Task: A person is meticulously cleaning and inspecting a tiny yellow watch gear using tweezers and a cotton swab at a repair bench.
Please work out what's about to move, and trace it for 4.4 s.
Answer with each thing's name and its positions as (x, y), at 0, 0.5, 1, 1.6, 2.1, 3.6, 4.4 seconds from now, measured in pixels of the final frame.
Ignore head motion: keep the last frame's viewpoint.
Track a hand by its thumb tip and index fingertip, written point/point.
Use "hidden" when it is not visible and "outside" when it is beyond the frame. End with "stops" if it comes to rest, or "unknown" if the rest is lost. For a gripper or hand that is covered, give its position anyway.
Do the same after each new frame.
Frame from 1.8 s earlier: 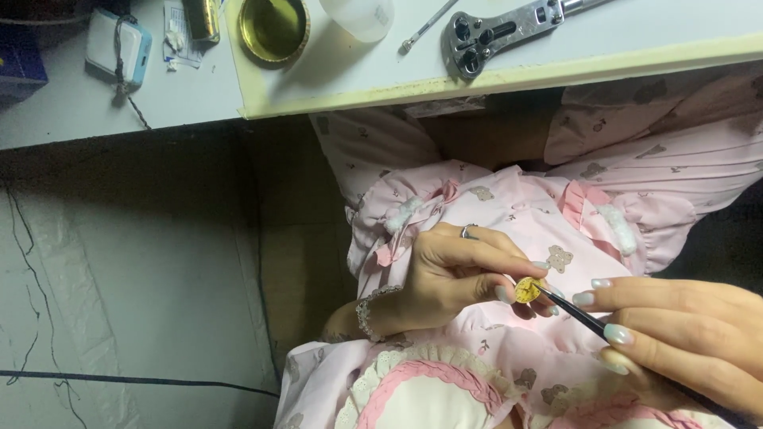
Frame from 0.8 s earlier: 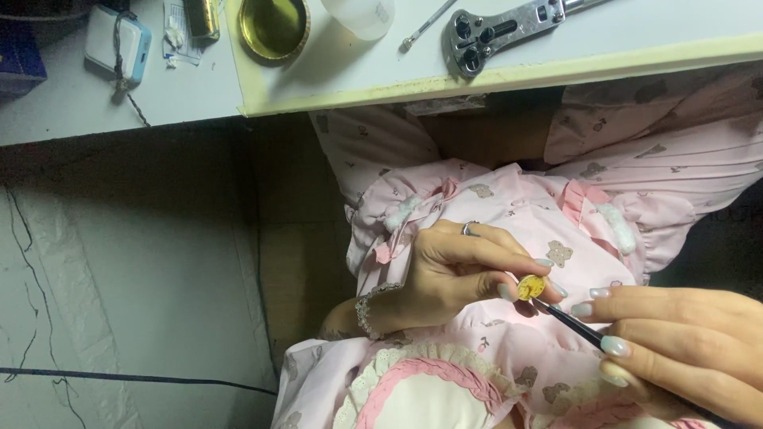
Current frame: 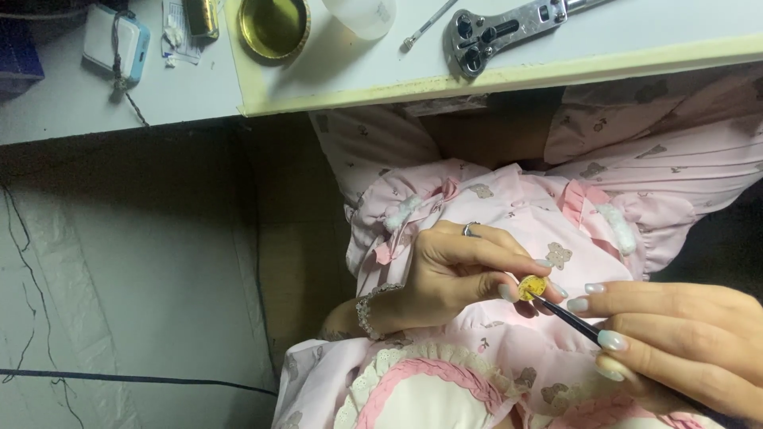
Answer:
small round yellow watch movement: (532, 287) (530, 288) (530, 289) (531, 289) (524, 285) (591, 328) (585, 320)
black tweezers: (615, 347) (616, 347) (612, 340) (621, 347) (689, 354) (662, 377) (640, 377)
left hand: (517, 292)/(542, 267) (516, 291)/(542, 268) (513, 293)/(536, 267) (514, 293)/(538, 268) (502, 286)/(537, 270) (564, 337)/(594, 315) (568, 337)/(586, 315)
right hand: (618, 383)/(612, 349) (626, 382)/(622, 350) (622, 378)/(618, 346) (628, 381)/(626, 345) (714, 396)/(704, 352) (572, 307)/(600, 306) (578, 306)/(593, 302)

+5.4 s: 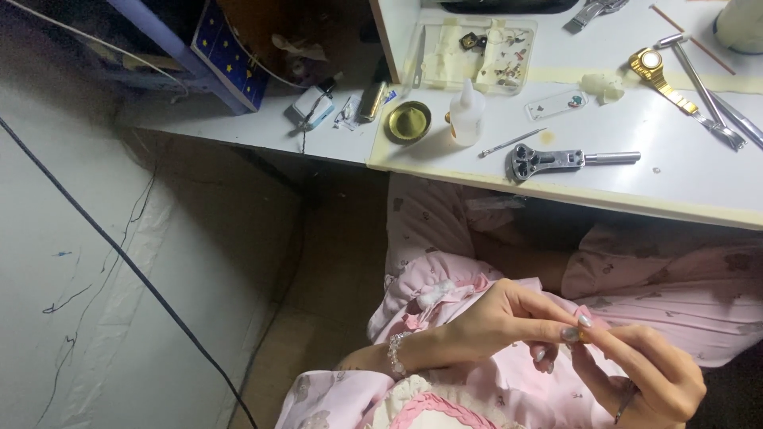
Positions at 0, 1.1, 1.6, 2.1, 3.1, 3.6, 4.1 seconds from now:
small round yellow watch movement: (582, 335) (575, 295) (548, 260) (538, 237) (539, 227) (577, 172) (609, 127)
black tweezers: (625, 402) (620, 329) (618, 281) (604, 250) (606, 239) (650, 235) (672, 217)
left hand: (569, 335)/(586, 329) (566, 298)/(576, 295) (543, 262)/(549, 272) (528, 238)/(538, 248) (532, 226)/(538, 238) (608, 129)/(602, 128) (600, 125)/(592, 132)
right hand: (578, 339)/(583, 321) (574, 309)/(580, 297) (572, 283)/(578, 267) (589, 275)/(576, 260) (588, 270)/(574, 250) (624, 260)/(620, 240) (640, 243)/(642, 227)

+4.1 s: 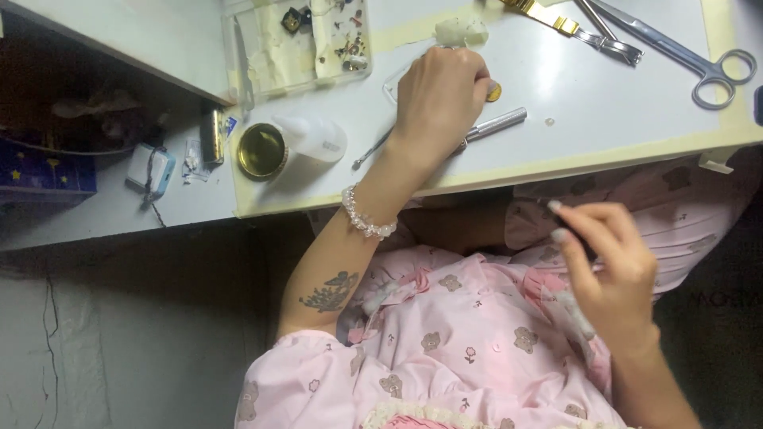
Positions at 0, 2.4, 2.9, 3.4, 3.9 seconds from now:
small round yellow watch movement: (492, 91) (477, 98) stops
black tweezers: (572, 232) (559, 117) stops
thin wooden stick: hidden hidden (376, 333) (418, 331) (393, 340)
left hand: (486, 83)/(480, 93) (420, 284)/(416, 284) (399, 327)/(397, 296) (359, 302)/(370, 308) (374, 348)/(377, 305)
right hand: (562, 227)/(560, 206) outside (505, 308)/(499, 293) (480, 323)/(476, 317) (463, 332)/(451, 321)

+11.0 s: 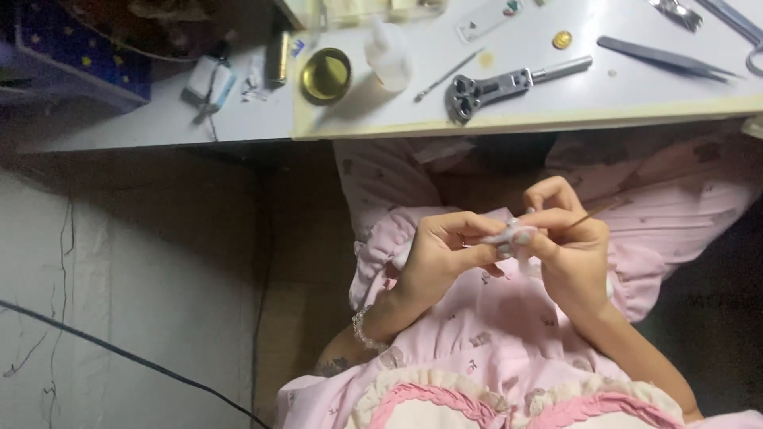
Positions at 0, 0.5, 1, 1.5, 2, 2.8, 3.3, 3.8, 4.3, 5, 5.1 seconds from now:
thin wooden stick: (584, 218) (595, 221) (618, 229) (570, 233) (530, 237) (525, 239) (521, 239) (520, 243) (522, 240) stops
white cotton wad: (511, 235) (516, 244) (518, 247) (497, 221) (490, 231) (489, 236) (481, 231) (480, 235) (480, 230) (486, 232) (487, 231)
left hand: (506, 253)/(504, 236) (505, 257)/(498, 249) (498, 251)/(512, 225) (498, 230)/(496, 218) (487, 232)/(493, 222) (496, 242)/(498, 231) (498, 243)/(495, 227) (496, 247)/(496, 235) (503, 242)/(510, 226) (496, 249)/(490, 214) (498, 244)/(489, 218)
right hand: (517, 231)/(516, 225) (532, 242)/(534, 226) (541, 237)/(546, 238) (567, 229)/(543, 205) (553, 240)/(549, 238) (551, 241)/(547, 240) (547, 241)/(546, 242) (543, 248)/(537, 247) (533, 244)/(538, 242) stops

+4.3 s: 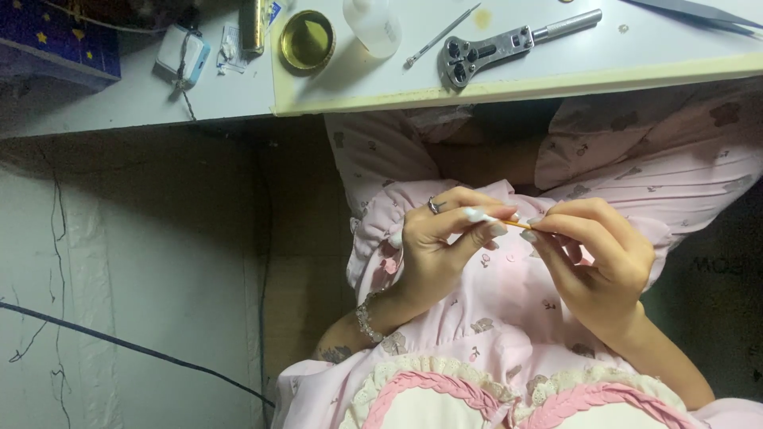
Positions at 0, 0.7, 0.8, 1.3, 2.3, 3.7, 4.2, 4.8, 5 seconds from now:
thin wooden stick: (521, 225) (527, 227) (527, 227) (538, 233) (542, 240) (532, 232) (526, 236) (519, 241) (518, 241)
white cotton wad: (476, 214) (483, 216) (483, 216) (501, 218) (520, 221) (516, 219) (509, 225) (494, 227) (496, 228)
left hand: (500, 228)/(507, 211) (491, 238)/(486, 199) (494, 232)/(484, 204) (477, 219)/(473, 212) (505, 257)/(502, 235) (521, 239)/(517, 232) (522, 239)/(514, 232) (508, 234)/(518, 232) (507, 240)/(531, 224)
right hand: (533, 228)/(539, 227) (538, 229)/(543, 226) (539, 229)/(545, 225) (548, 233)/(545, 236) (554, 242)/(544, 247) (546, 238)/(537, 247) (534, 241)/(537, 238) (535, 244)/(515, 234) (525, 243)/(514, 242)

